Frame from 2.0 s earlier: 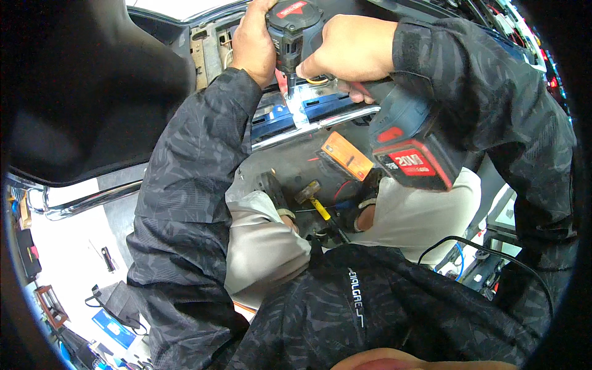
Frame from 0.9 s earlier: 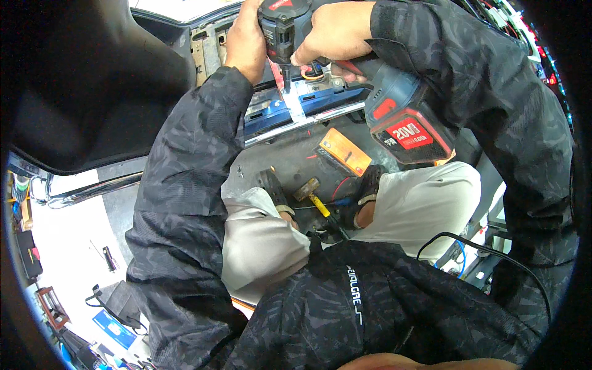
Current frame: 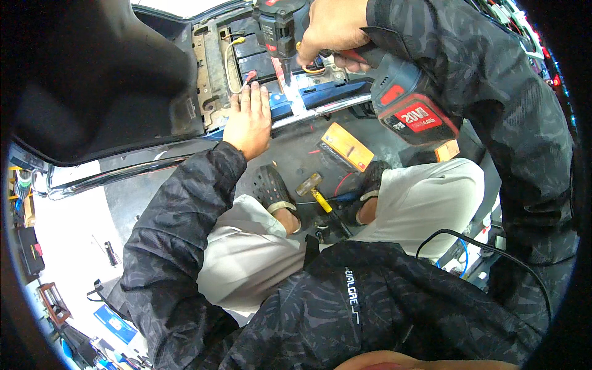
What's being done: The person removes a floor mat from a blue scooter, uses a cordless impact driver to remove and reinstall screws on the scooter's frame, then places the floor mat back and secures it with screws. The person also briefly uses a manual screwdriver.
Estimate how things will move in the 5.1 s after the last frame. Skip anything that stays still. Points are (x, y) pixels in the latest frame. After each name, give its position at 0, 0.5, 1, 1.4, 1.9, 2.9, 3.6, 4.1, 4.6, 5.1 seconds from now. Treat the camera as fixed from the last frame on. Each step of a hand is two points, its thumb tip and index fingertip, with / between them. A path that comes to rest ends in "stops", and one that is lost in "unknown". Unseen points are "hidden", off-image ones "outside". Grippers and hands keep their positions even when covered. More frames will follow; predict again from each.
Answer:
cordless impact driver: (350, 54) (349, 54) (353, 55) (356, 54) (353, 50) (339, 58) outside outside outside outside
left hand: (260, 124)/(261, 89) (259, 122)/(261, 89) (260, 122)/(261, 89) (260, 123)/(262, 89) (260, 123)/(261, 89) (289, 45)/(292, 51) outside outside outside outside
right hand: (330, 59)/(326, 60) (324, 60)/(314, 63) (327, 58)/(329, 60) (339, 60)/(338, 60) (340, 54)/(336, 58) (311, 59)/(337, 60) outside outside outside outside

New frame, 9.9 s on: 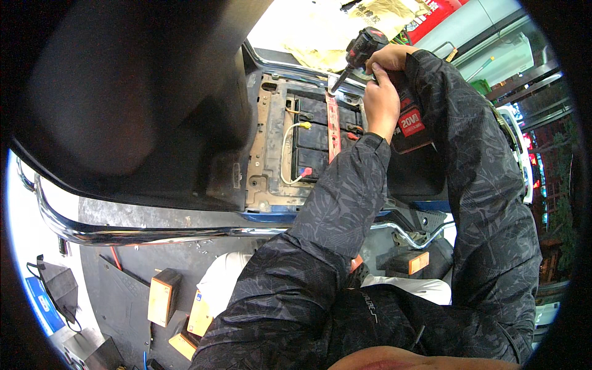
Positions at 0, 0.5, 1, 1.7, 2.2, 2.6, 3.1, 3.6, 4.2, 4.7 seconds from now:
cordless impact driver: (390, 79) (385, 81) (409, 105) (480, 303) (394, 291) (391, 290) hidden hidden hidden hidden
black Yadea scooter floor mat: (125, 304) (125, 304) (125, 304) (125, 304) (125, 304) (125, 304) (125, 304) (144, 305) (141, 295) (120, 281)
left hand: (375, 62)/(381, 88) (348, 56)/(346, 64) (387, 49)/(401, 52) (461, 314)/(479, 294) (412, 280)/(417, 235) (157, 351)/(135, 301) (194, 315)/(175, 298) (145, 297)/(138, 299) (147, 307)/(138, 308) (114, 286)/(108, 289)
right hand: (366, 70)/(370, 73) (365, 70)/(374, 80) (396, 88)/(403, 86) (478, 304)/(484, 293) (390, 288)/(394, 286) (385, 287)/(384, 288) (378, 254)/(376, 251) (245, 332)/(252, 325) (249, 319)/(259, 313) (452, 281)/(454, 288)

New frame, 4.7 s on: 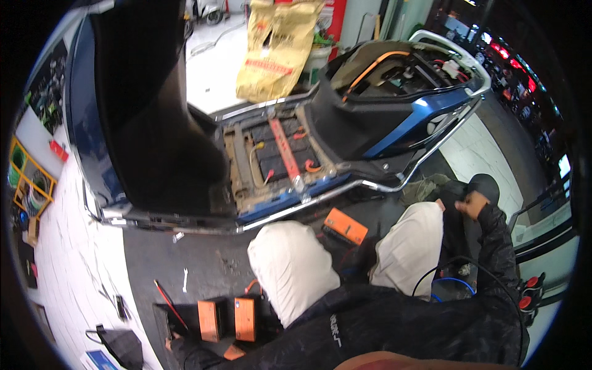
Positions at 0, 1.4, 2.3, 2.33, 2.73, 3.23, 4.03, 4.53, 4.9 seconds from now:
black Yadea scooter floor mat: (178, 324) (221, 295) (323, 166) (321, 164) (306, 154) (303, 159) (308, 172) (299, 166) (303, 170)
left hand: (173, 330)/(169, 335) outside/(229, 360) (279, 249)/(276, 224) (273, 245)/(272, 221) (259, 237)/(256, 216) (244, 240)/(240, 221) (267, 227)/(258, 217) (275, 226)/(266, 220) (272, 232)/(252, 227)
right hand: (456, 206)/(464, 212) (352, 161)/(320, 192) (416, 161)/(397, 167) (413, 165)/(394, 172) (385, 189)/(371, 187) (376, 186)/(364, 187) (385, 178)/(376, 176) (383, 170)/(371, 166) (385, 175)/(373, 173)

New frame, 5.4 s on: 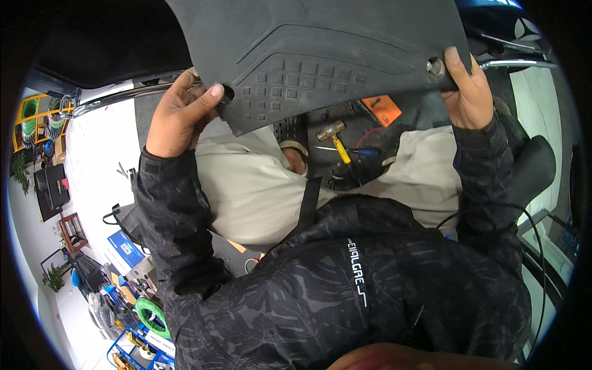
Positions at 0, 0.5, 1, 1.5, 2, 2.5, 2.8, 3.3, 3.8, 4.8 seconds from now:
black Yadea scooter floor mat: (324, 28) outside outside outside outside outside outside outside outside outside
left hand: (219, 83)/(219, 68) (233, 37)/(234, 35) (252, 34)/(236, 35) (267, 51)/(228, 36) (263, 55)/(230, 34) (255, 61)/(229, 37) (249, 66)/(228, 40) (232, 70)/(228, 39) (237, 68)/(230, 38) outside
right hand: (451, 54)/(436, 47) outside outside outside outside/(358, 4) outside/(346, 5) (346, 3)/(359, 14) outside/(361, 8) outside/(353, 11) (352, 1)/(350, 14)

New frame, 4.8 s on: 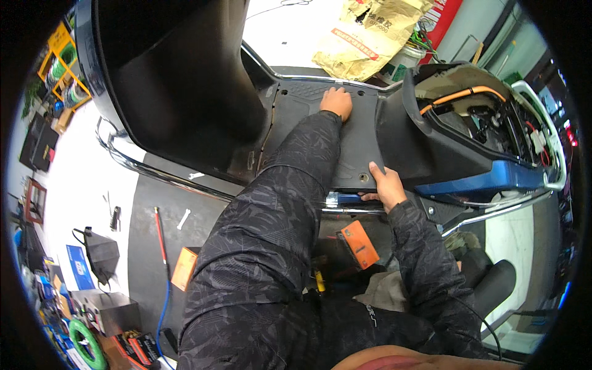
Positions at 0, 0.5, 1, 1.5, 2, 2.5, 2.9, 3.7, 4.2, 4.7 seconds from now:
black Yadea scooter floor mat: (340, 139) (341, 135) (313, 122) (333, 135) (333, 136) (306, 82) (307, 91) (278, 109) (277, 112) (317, 142)
left hand: (347, 104)/(347, 97) (347, 77)/(345, 74) (418, 106)/(418, 99) (317, 91)/(318, 87) (319, 89)/(318, 88) (282, 54)/(285, 54) (286, 67)/(288, 67) (286, 67)/(287, 67) (289, 69)/(290, 68) (301, 84)/(299, 82)
right hand: (372, 164)/(366, 172) (376, 142)/(372, 157) (376, 158)/(375, 170) (376, 159)/(388, 159) (373, 154)/(385, 154) (338, 138)/(357, 115) (348, 148)/(365, 122) (332, 121)/(334, 112) (339, 122)/(340, 111) (365, 163)/(370, 148)

